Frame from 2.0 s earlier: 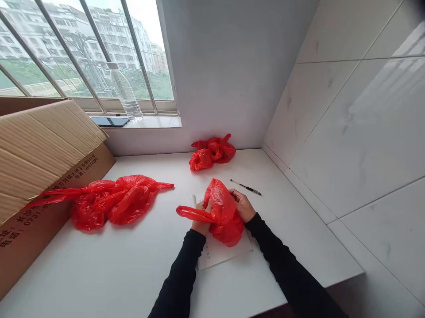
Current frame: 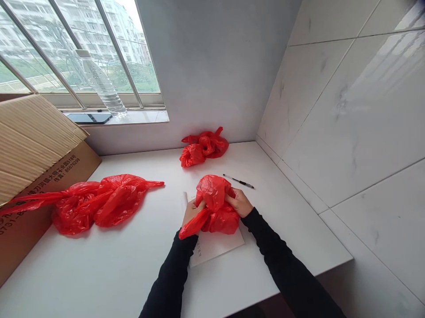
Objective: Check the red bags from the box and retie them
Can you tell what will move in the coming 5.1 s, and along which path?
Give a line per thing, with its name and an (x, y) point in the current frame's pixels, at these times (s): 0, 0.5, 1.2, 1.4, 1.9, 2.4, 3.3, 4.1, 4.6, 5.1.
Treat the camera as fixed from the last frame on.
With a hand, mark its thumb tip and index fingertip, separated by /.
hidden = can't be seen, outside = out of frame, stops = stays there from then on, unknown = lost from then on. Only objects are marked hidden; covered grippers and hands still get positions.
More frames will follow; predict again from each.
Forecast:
red plastic bag: (216, 204) (221, 194) (216, 192) (216, 192) (219, 192) (210, 191) (212, 205) (148, 189) (138, 194) (138, 194)
left hand: (211, 198)/(210, 204) (215, 203)/(214, 193) (217, 205)/(212, 188) (214, 202)/(211, 190) (211, 201)/(211, 188) (198, 194)/(196, 187) (189, 197)/(199, 196) (151, 187)/(136, 174) (174, 175)/(170, 161) (188, 162)/(187, 163)
right hand: (220, 196)/(219, 196) (230, 184)/(227, 185) (227, 185)/(221, 183) (226, 192)/(219, 185) (228, 186)/(222, 185) (219, 201)/(220, 180) (231, 190)/(232, 189) (237, 181)/(234, 179) (231, 182)/(229, 182) (224, 184)/(222, 184)

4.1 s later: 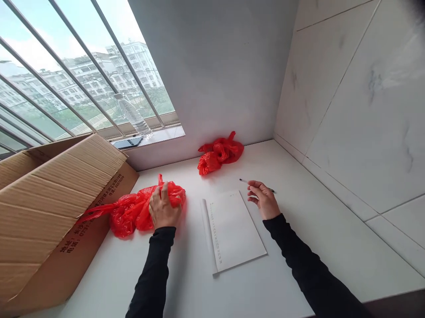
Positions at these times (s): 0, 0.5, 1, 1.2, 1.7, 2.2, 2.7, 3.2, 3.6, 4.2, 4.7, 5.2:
red plastic bag: (171, 198) (164, 203) stops
red plastic bag: (209, 163) (209, 163) (209, 162) (216, 178) (223, 200) (225, 206) (220, 206) (221, 200) (232, 197) (225, 205) (227, 208) (233, 208)
left hand: (175, 195)/(162, 185) (193, 183)/(189, 170) (203, 170)/(204, 171) (200, 179)/(202, 180) (210, 209)/(211, 203) (206, 211)/(210, 209) (193, 205)/(189, 200) (200, 192)/(202, 195) (213, 194)/(211, 185) (219, 199)/(219, 194) (224, 205)/(221, 196) (229, 208)/(227, 195)
right hand: (252, 186)/(250, 184) (247, 187)/(245, 186) (240, 189)/(238, 189) (243, 184)/(238, 186) (240, 187)/(235, 193) (240, 188)/(239, 186) (252, 180)/(238, 183) (236, 206)/(233, 186) (247, 191)/(247, 181) (262, 177)/(245, 177) (236, 199)/(232, 193) (240, 194)/(239, 196)

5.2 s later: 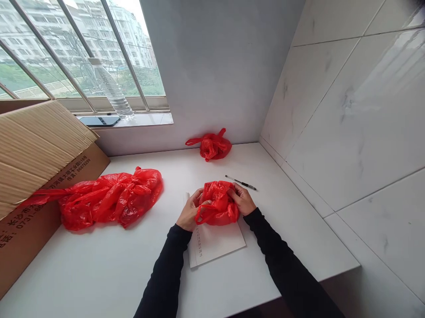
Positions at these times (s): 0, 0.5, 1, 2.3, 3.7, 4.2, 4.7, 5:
red plastic bag: (218, 203) (215, 211) (216, 205) (218, 205) (211, 192) (212, 192) (215, 194) (209, 191)
left hand: (214, 203)/(213, 190) (208, 197)/(213, 197) (213, 202)/(212, 191) (217, 204)/(213, 192) (205, 195)/(201, 185) (210, 200)/(205, 185) (205, 195)/(203, 186) (205, 198)/(203, 189)
right hand: (227, 189)/(225, 191) (221, 199)/(220, 201) (226, 189)/(225, 190) (223, 194)/(221, 184) (229, 188)/(221, 185) (224, 194)/(221, 183) (221, 197)/(220, 190) (221, 202)/(220, 188)

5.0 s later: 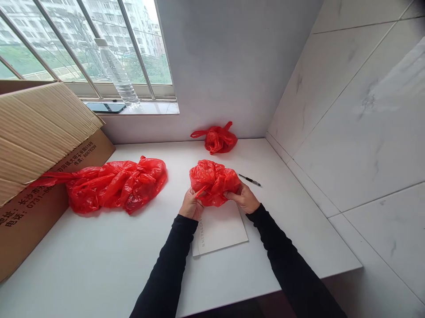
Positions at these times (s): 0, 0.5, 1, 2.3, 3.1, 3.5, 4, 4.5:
red plastic bag: (214, 183) (211, 184) (214, 187) (219, 195) (217, 197) (217, 192) (221, 197) (220, 197)
left hand: (209, 190)/(207, 181) (195, 182)/(200, 180) (206, 187)/(207, 180) (207, 187)/(194, 171) (195, 198)/(191, 199) (206, 191)/(206, 192) (210, 192)/(210, 179) (188, 188)/(187, 186)
right hand: (226, 194)/(225, 180) (224, 197)/(224, 188) (226, 191)/(225, 184) (229, 187)/(228, 174) (250, 173)/(239, 181) (244, 178)/(239, 172) (230, 184)/(232, 171) (247, 184)/(243, 180)

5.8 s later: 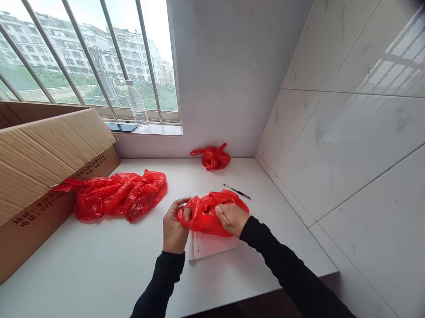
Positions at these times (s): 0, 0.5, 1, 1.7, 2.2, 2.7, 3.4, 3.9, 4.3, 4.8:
red plastic bag: (211, 214) (212, 218) (215, 224) (220, 219) (213, 214) (211, 231) (215, 231) (211, 243) (206, 239) (205, 241)
left hand: (195, 207)/(193, 202) (185, 215)/(185, 222) (191, 227)/(191, 237) (204, 230)/(206, 213) (189, 206)/(192, 207) (210, 179)/(212, 182) (214, 190)/(213, 200) (228, 193)/(218, 210) (209, 189)/(211, 208) (209, 211)/(210, 208)

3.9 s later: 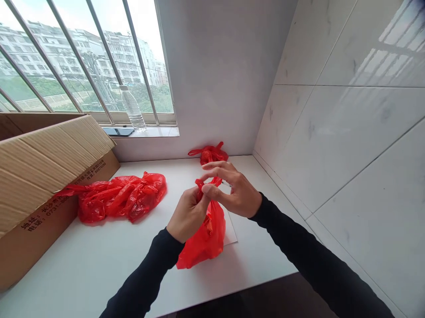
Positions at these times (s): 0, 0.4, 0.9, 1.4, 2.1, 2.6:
red plastic bag: (205, 237) (201, 234) (201, 236) (202, 243) (198, 242) (195, 240)
left hand: (220, 190)/(211, 207) (202, 187)/(205, 205) (204, 208)/(204, 205) (190, 210)/(205, 192) (189, 214)/(198, 198) (163, 239)/(171, 219)
right hand: (206, 189)/(200, 183) (210, 191)/(206, 180) (207, 189)/(199, 187) (200, 203)/(200, 204) (203, 203)/(206, 200) (222, 201)/(226, 205)

